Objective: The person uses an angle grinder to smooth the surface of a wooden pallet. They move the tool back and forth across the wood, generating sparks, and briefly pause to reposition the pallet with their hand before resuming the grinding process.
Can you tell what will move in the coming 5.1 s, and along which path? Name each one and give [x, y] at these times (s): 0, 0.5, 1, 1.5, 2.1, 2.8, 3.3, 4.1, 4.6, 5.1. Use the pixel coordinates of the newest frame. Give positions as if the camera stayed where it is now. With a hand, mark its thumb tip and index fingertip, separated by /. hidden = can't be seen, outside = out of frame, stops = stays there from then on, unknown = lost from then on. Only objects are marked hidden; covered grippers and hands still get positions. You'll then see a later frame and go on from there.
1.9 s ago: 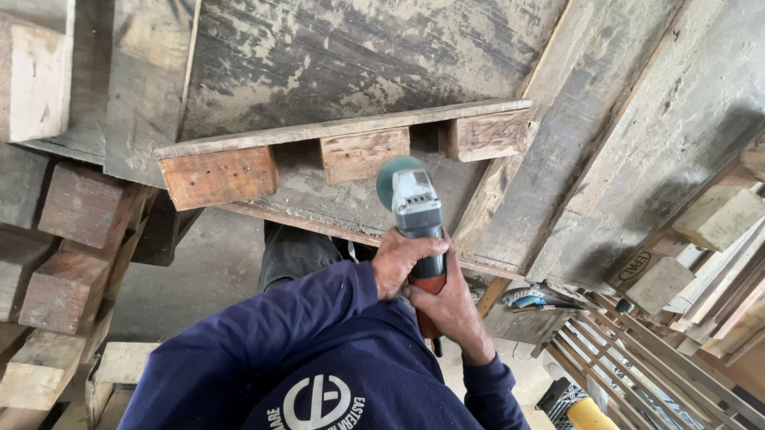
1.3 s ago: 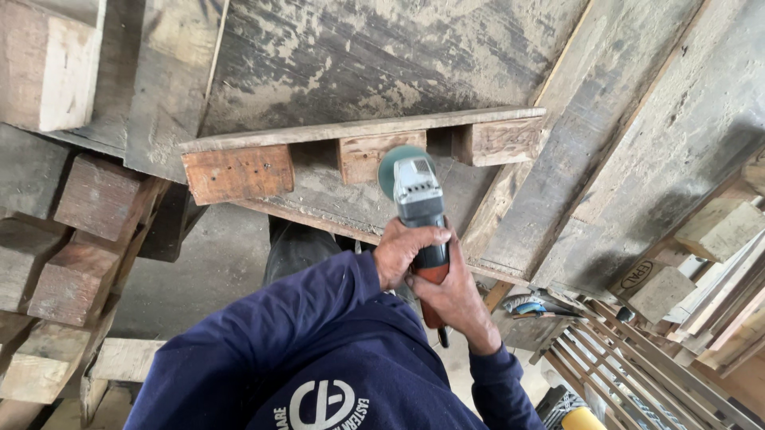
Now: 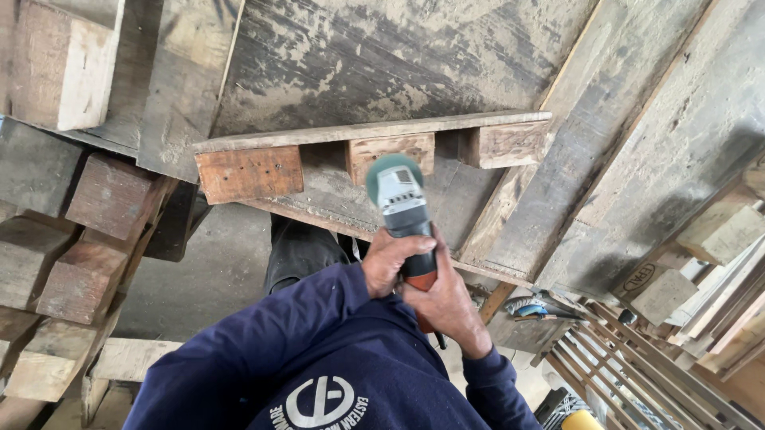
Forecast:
angle grinder with green disc: [408, 222] [423, 218] [446, 215] [386, 219] [400, 214] [415, 208] [442, 207] [377, 232] [402, 242] [441, 239]
left hand: [428, 242]/[428, 231] [442, 238]/[442, 228] [466, 234]/[467, 226] [407, 235]/[408, 225] [421, 234]/[422, 225] [435, 224]/[436, 217] [463, 226]/[463, 221] [397, 249]/[399, 240] [421, 259]/[422, 248] [460, 263]/[460, 250]
right hand: [402, 287]/[437, 221] [412, 279]/[451, 219] [429, 269]/[466, 214] [384, 282]/[417, 215] [386, 277]/[419, 219] [402, 268]/[434, 208] [424, 268]/[451, 222] [370, 297]/[406, 235] [390, 298]/[426, 237] [421, 293]/[463, 245]

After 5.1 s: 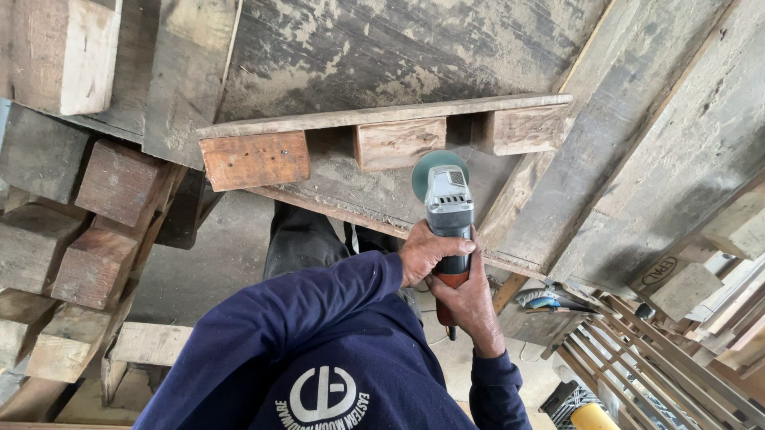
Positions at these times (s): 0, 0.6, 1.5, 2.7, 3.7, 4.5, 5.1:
angle grinder with green disc: [449, 223] [392, 234] [464, 221] [453, 196] [442, 199] [417, 198] [433, 209]
left hand: [469, 247]/[470, 234] [412, 254]/[411, 238] [483, 243]/[484, 232] [474, 217]/[475, 208] [462, 219]/[463, 210] [439, 217]/[441, 209] [459, 229]/[456, 220]
right hand: [428, 278]/[472, 229] [386, 289]/[419, 229] [440, 272]/[481, 222] [431, 251]/[476, 194] [428, 257]/[467, 196] [408, 263]/[444, 199] [418, 270]/[451, 215]

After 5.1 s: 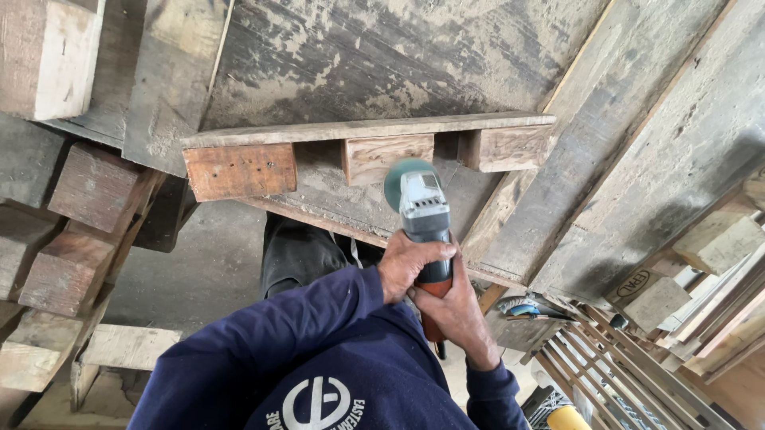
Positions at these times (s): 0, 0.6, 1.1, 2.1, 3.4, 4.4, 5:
angle grinder with green disc: [427, 228] [399, 222] [382, 231] [406, 236] [291, 257] [280, 243] [271, 248]
left hand: [451, 249]/[449, 239] [422, 244]/[422, 235] [406, 248]/[408, 240] [426, 260]/[427, 252] [311, 281]/[318, 271] [297, 269]/[306, 259] [292, 269]/[303, 258]
right hand: [411, 290]/[444, 234] [391, 290]/[429, 230] [365, 297]/[400, 236] [389, 302]/[419, 256] [271, 328]/[319, 262] [261, 316]/[311, 249] [252, 316]/[295, 251]

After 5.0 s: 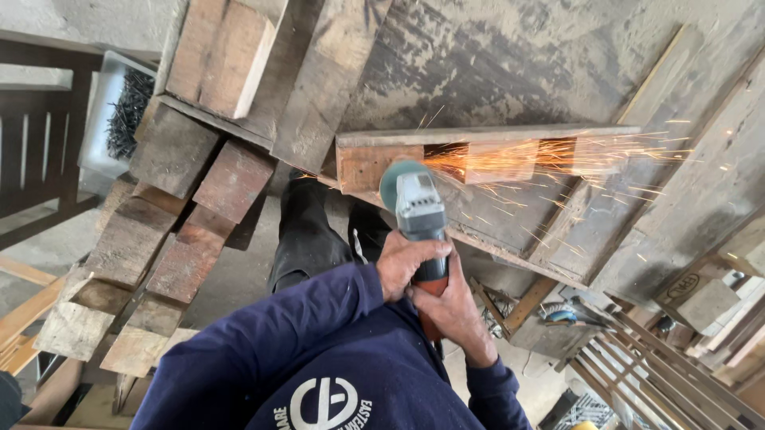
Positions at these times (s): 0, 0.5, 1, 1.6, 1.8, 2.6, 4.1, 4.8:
angle grinder with green disc: [422, 227] [425, 217] [427, 213] [434, 211] [435, 213] [438, 231] [413, 240] [458, 237]
left hand: [446, 244]/[449, 236] [445, 242]/[446, 235] [449, 234]/[452, 227] [455, 233]/[458, 233] [458, 232]/[459, 228] [463, 246]/[461, 237] [436, 258]/[434, 243] [480, 258]/[479, 245]
right hand: [409, 286]/[438, 231] [412, 283]/[442, 235] [413, 276]/[438, 233] [418, 272]/[442, 234] [420, 274]/[449, 228] [425, 290]/[453, 236] [412, 299]/[439, 235] [444, 293]/[478, 238]

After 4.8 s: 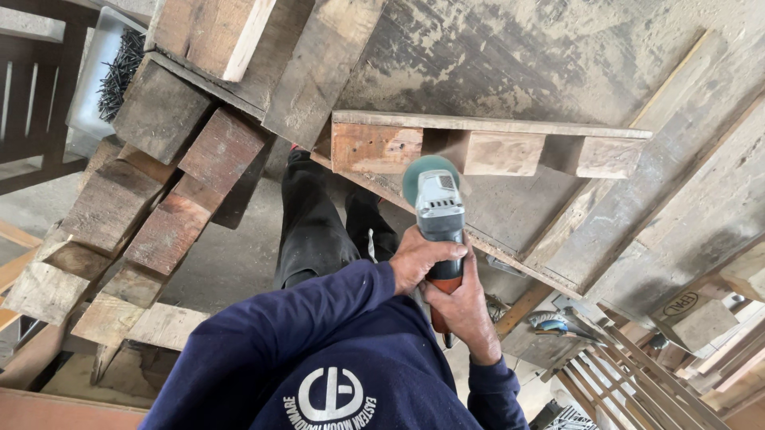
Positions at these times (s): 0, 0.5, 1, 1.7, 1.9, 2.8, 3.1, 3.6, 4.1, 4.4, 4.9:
angle grinder with green disc: [441, 228] [377, 219] [405, 215] [389, 205] [361, 207] [413, 202] [365, 192] [400, 191] [421, 189] [376, 184] [398, 176]
left hand: [461, 251]/[462, 238] [397, 237]/[403, 221] [423, 234]/[428, 222] [410, 226]/[418, 217] [381, 226]/[387, 212] [430, 223]/[437, 216] [385, 210]/[392, 202] [419, 210]/[425, 205] [439, 210]/[444, 207] [399, 201]/[406, 198] [419, 193]/[424, 189]
right hand: [422, 284]/[462, 232] [377, 283]/[412, 214] [394, 276]/[432, 213] [380, 268]/[417, 205] [355, 271]/[394, 202] [394, 265]/[434, 211] [358, 260]/[398, 187] [385, 254]/[428, 198] [400, 254]/[433, 209] [368, 252]/[406, 191] [383, 241]/[416, 195]

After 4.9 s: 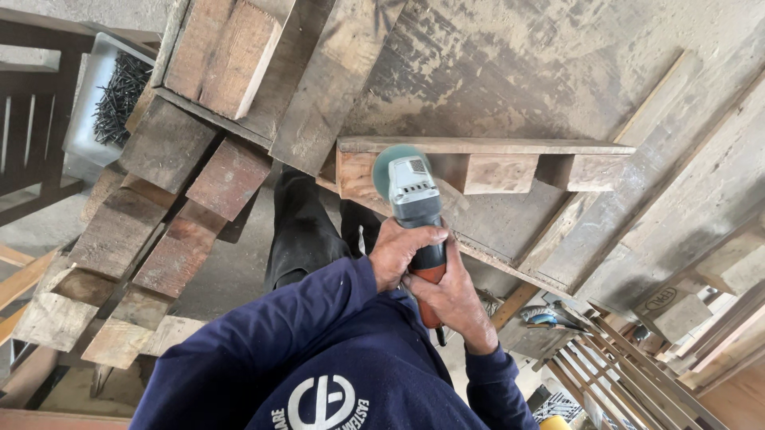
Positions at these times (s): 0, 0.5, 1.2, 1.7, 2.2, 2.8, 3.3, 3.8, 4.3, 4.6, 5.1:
angle grinder with green disc: [417, 214] [432, 212] [428, 223] [393, 220] [421, 225] [387, 231] [386, 233] [389, 256] [383, 258] [389, 261] [426, 261]
left hand: [439, 232]/[442, 225] [453, 232]/[455, 221] [449, 242]/[452, 239] [419, 240]/[422, 234] [444, 247]/[448, 240] [408, 249]/[413, 240] [405, 253]/[412, 245] [409, 272]/[413, 255] [404, 277]/[410, 263] [410, 280]/[411, 263] [447, 282]/[447, 268]
right hand: [405, 278]/[433, 230] [414, 271]/[448, 218] [414, 286]/[441, 241] [389, 288]/[413, 234] [409, 290]/[436, 243] [381, 296]/[409, 248] [382, 300]/[411, 244] [388, 314]/[415, 243] [388, 318]/[412, 247] [391, 318]/[417, 252] [416, 315]/[447, 259]

